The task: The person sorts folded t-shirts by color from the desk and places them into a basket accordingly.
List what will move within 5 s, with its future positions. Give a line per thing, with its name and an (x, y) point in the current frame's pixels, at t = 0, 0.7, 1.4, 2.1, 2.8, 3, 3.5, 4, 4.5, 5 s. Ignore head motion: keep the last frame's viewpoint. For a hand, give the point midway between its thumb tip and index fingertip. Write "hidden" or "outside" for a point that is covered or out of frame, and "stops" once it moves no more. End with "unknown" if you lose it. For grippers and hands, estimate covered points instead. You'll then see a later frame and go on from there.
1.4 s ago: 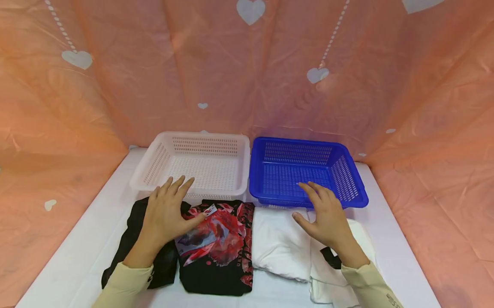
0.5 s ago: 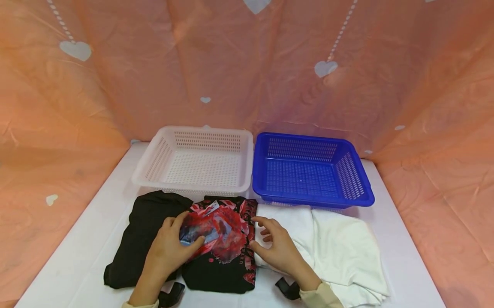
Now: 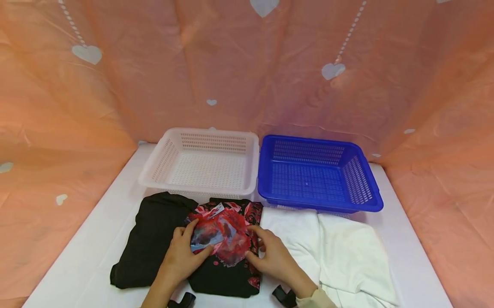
black t-shirt with red print: (225, 246) (225, 246) (227, 245) (224, 224) (217, 172) (215, 160) (212, 136) (209, 153) (208, 164) (209, 167)
left hand: (202, 233) (207, 235) (208, 235) (199, 219) (194, 173) (191, 162) (189, 139) (188, 150) (190, 161) (193, 162)
right hand: (243, 241) (239, 241) (240, 240) (241, 227) (238, 177) (235, 164) (230, 142) (220, 152) (217, 162) (218, 165)

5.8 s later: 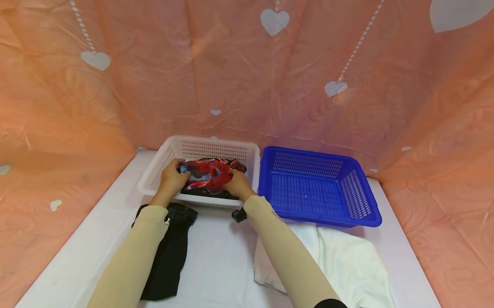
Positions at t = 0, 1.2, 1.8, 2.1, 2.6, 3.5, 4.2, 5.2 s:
plain black t-shirt: (162, 252) (162, 252) (162, 252) (162, 252) (161, 253) (166, 253) (179, 255) (200, 229)
left hand: (184, 166) (171, 183) (140, 217) (137, 226) (140, 233) (147, 233) (161, 233) (164, 216)
right hand: (222, 179) (203, 186) (192, 213) (187, 223) (179, 238) (173, 243) (174, 243) (183, 218)

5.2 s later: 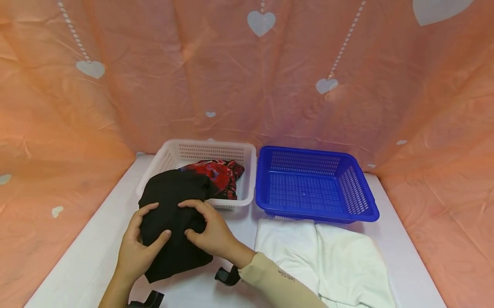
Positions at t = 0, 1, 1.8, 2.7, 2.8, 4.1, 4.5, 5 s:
plain black t-shirt: (176, 223) (191, 160) (208, 159) (208, 164) (208, 165) (210, 176) stops
left hand: (161, 218) (174, 167) (191, 159) (193, 161) (192, 162) (197, 169) (195, 167) (192, 169)
right hand: (179, 219) (204, 165) (215, 162) (215, 165) (214, 165) (216, 175) (216, 173) (227, 181)

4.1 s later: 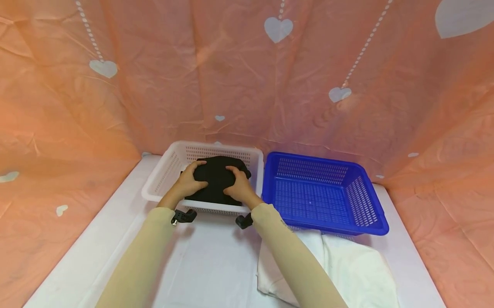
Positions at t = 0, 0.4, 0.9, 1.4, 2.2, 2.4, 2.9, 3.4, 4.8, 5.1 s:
white t-shirt: (289, 266) (289, 266) (289, 266) (289, 266) (289, 266) (289, 266) (289, 266) (291, 267) (312, 244) (319, 222)
left hand: (203, 172) (202, 170) (199, 172) (224, 201) (259, 237) (262, 242) (265, 250) (273, 255) (283, 243) (289, 224)
right hand: (222, 179) (222, 176) (235, 186) (272, 220) (317, 250) (316, 251) (310, 255) (303, 259) (326, 255) (334, 234)

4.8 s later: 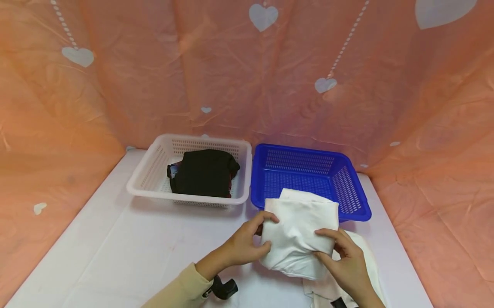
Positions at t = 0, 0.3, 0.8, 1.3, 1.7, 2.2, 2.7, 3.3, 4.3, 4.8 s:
white t-shirt: (299, 234) (306, 211) (310, 187) (307, 169) (303, 178) (299, 182) (298, 185) (298, 187) (293, 189) (293, 189)
left hand: (272, 234) (277, 215) (280, 190) (280, 173) (281, 179) (280, 182) (279, 184) (281, 181) (312, 221) (312, 248)
right hand: (312, 244) (320, 223) (324, 196) (319, 178) (314, 183) (310, 185) (308, 186) (309, 185) (344, 227) (358, 257)

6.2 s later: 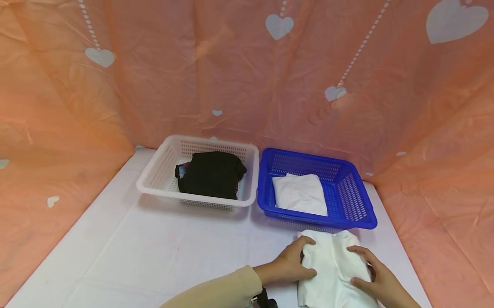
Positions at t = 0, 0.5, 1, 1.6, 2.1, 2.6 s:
cream white t-shirt: (334, 272) (328, 265) (327, 249) (327, 186) (314, 175) (309, 185)
left hand: (312, 259) (308, 249) (309, 232) (303, 172) (293, 164) (289, 179)
right hand: (344, 263) (338, 257) (345, 240) (347, 188) (330, 175) (322, 183)

